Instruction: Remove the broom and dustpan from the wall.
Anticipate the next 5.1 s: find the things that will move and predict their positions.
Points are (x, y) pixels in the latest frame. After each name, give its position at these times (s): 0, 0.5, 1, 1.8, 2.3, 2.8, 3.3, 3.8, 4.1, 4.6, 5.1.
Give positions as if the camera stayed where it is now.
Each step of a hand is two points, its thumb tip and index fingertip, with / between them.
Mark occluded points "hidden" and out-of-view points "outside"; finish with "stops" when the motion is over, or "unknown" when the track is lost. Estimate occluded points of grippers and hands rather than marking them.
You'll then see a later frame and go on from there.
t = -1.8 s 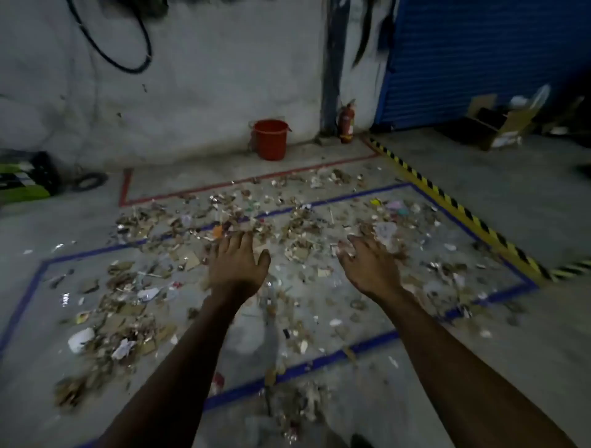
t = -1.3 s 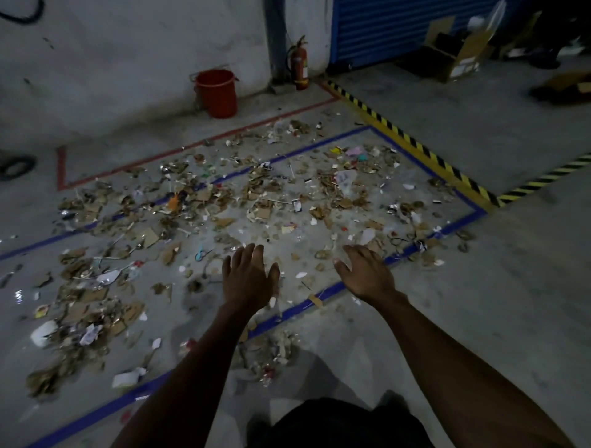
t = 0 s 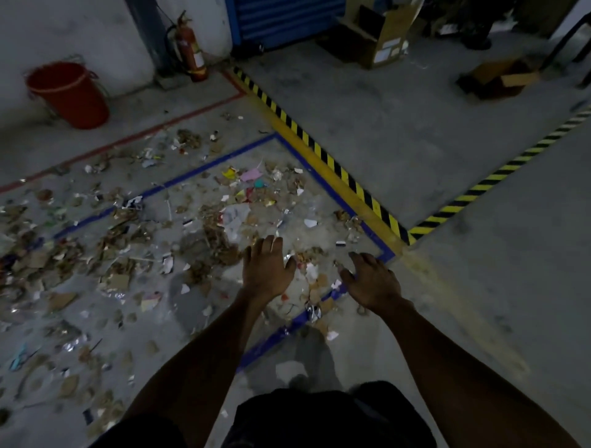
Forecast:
left hand: (293, 259)/(278, 244) (353, 147)/(332, 142) (347, 85)/(332, 83) (277, 12)/(263, 19) outside outside outside outside outside outside outside
right hand: (341, 270)/(352, 251) (389, 144)/(388, 135) (377, 74)/(374, 71) (291, 5)/(289, 6) outside outside outside outside outside outside outside

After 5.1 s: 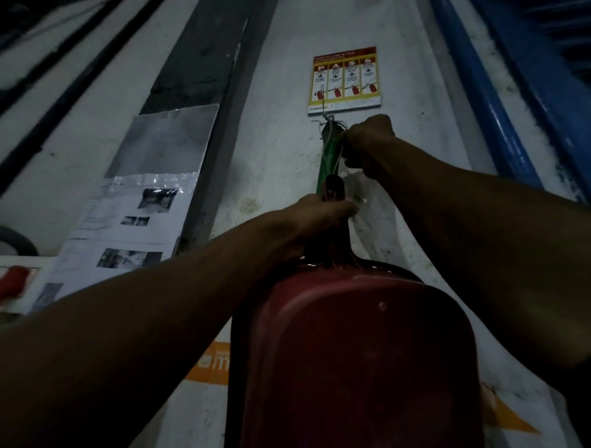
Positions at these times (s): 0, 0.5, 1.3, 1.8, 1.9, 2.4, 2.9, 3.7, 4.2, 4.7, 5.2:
red plastic dustpan: (356, 351) (343, 332) (277, 412) outside outside hidden hidden hidden hidden hidden hidden
grass broom with green handle: (329, 162) (325, 148) (287, 188) (217, 301) (204, 324) outside hidden hidden hidden hidden hidden
left hand: (356, 209)/(351, 219) (349, 189)/(347, 197) (307, 249)/(307, 260) (227, 413)/(218, 422) outside unknown
right hand: (339, 139)/(347, 138) (354, 110)/(353, 103) (309, 152)/(316, 154) (258, 253)/(253, 261) (250, 270)/(244, 279) (176, 398)/(162, 428) unknown

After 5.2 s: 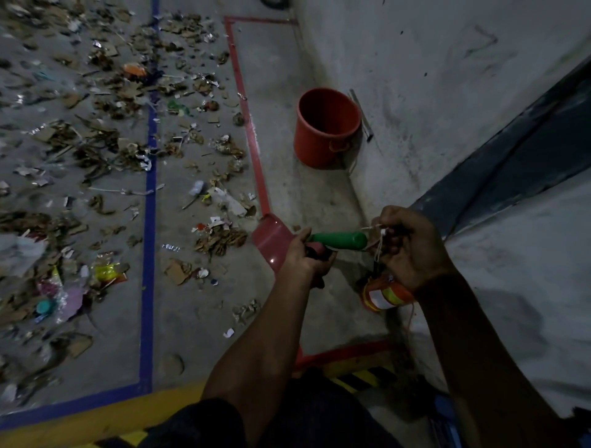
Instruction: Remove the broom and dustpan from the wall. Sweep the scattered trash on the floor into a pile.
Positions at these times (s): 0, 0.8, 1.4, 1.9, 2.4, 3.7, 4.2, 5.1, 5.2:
red plastic dustpan: (280, 243) (244, 198) (235, 171) (196, 171) (164, 164) (255, 226) (284, 259) (220, 351) (204, 368)
grass broom with green handle: (325, 240) (273, 179) (265, 137) (237, 152) (215, 158) (305, 190) (323, 186) (262, 263) (243, 274)
left hand: (320, 228)/(325, 235) (314, 218)/(318, 222) (306, 217)/(311, 215) (272, 201)/(274, 199) (248, 200)/(252, 208) (293, 286)/(283, 294) (293, 315)/(284, 311) (227, 417)/(212, 379) (211, 428)/(193, 391)
right hand: (380, 216)/(397, 231) (370, 280)/(381, 296) (309, 264)/(316, 280) (299, 282)/(308, 299) (293, 308)/(308, 312) (289, 237)/(301, 250) (308, 265)/(309, 267) (263, 338)/(279, 343) (270, 360)/(282, 357)

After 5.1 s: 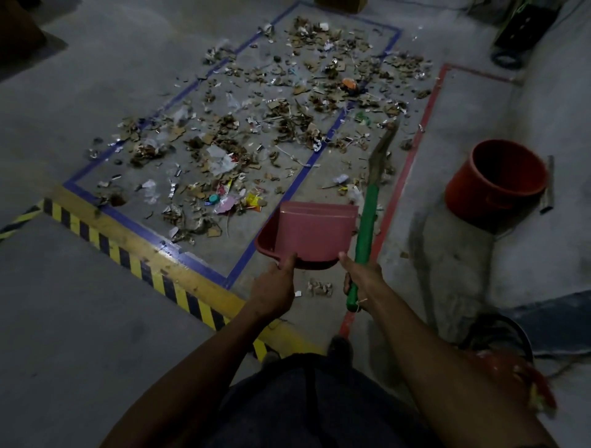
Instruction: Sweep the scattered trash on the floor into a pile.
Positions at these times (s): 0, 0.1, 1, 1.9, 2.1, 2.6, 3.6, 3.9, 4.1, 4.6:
red plastic dustpan: (309, 234) (294, 238) (237, 242) (229, 279) (234, 288) (268, 299) (273, 321) (284, 308) (294, 301) (305, 295)
grass broom with green handle: (371, 199) (353, 200) (219, 221) (287, 243) (297, 245) (301, 264) (326, 273) (346, 314) (356, 285) (346, 246)
left hand: (288, 275)/(293, 248) (275, 274)/(279, 247) (233, 275)/(232, 253) (224, 309)/(218, 287) (238, 315)/(226, 298) (269, 327)/(253, 326) (291, 361)/(281, 362) (300, 349)/(287, 347) (308, 342)/(297, 342) (319, 334)/(316, 334)
right hand: (338, 253)/(346, 268) (333, 273)/(341, 280) (305, 313)/(309, 292) (322, 310)/(325, 284) (332, 305)/(330, 284) (352, 298)/(338, 283) (367, 313)/(359, 301) (395, 331)/(383, 325) (396, 308)/(391, 307) (381, 280)/(374, 272)

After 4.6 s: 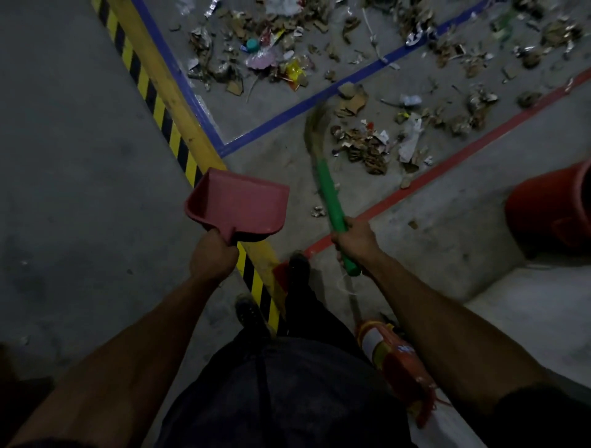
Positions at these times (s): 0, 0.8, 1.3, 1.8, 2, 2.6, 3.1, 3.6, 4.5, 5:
red plastic dustpan: (238, 206) (261, 203) (266, 185) (283, 140) (296, 106) (351, 66) (359, 70) (365, 71) (360, 74) (360, 58)
grass broom with green handle: (325, 180) (384, 173) (351, 193) (397, 118) (397, 110) (442, 142) (408, 164) (420, 138) (389, 131) (404, 143)
left hand: (229, 252)/(226, 249) (248, 249)/(244, 241) (254, 230)/(251, 228) (272, 182)/(263, 183) (282, 146)/(275, 148) (316, 84)/(316, 84) (318, 89)/(315, 82) (330, 86)/(330, 85) (325, 88)/(325, 83) (328, 74)/(330, 66)
right hand: (336, 238)/(338, 225) (387, 223)/(392, 219) (370, 247)/(371, 236) (388, 187)/(402, 183) (379, 187)/(390, 184) (376, 166)/(377, 179) (370, 172)/(368, 171) (360, 157)/(362, 163) (347, 141)/(347, 152) (345, 150)/(347, 158)

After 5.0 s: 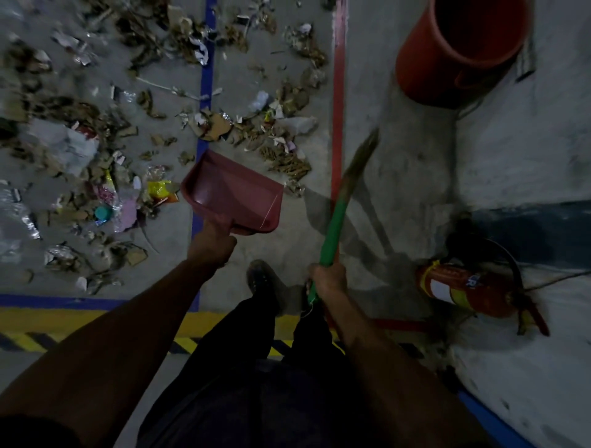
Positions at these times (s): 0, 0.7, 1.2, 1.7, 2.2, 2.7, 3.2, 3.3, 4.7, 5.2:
red plastic dustpan: (233, 194) (184, 198) (190, 168) (215, 103) (213, 83) (207, 95) (213, 149) (217, 167) (272, 84) (265, 58)
grass broom with green handle: (340, 208) (254, 143) (338, 114) (312, 47) outside (267, 24) outside outside outside outside
left hand: (230, 241)/(218, 225) (196, 235)/(195, 236) (206, 194)/(204, 197) (224, 122)/(234, 129) (226, 102)/(236, 108) (224, 111)/(234, 119) (254, 169)/(253, 168) (266, 183)/(258, 183) (303, 97)/(306, 94) (302, 71)/(302, 68)
right hand: (312, 269)/(317, 267) (264, 198)/(269, 197) (327, 187)/(330, 187) (309, 87)/(313, 91) (298, 30)/(299, 34) (284, 72)/(294, 80) (314, 55)/(314, 57) (328, 63)/(326, 64) outside (357, 5)/(358, 4)

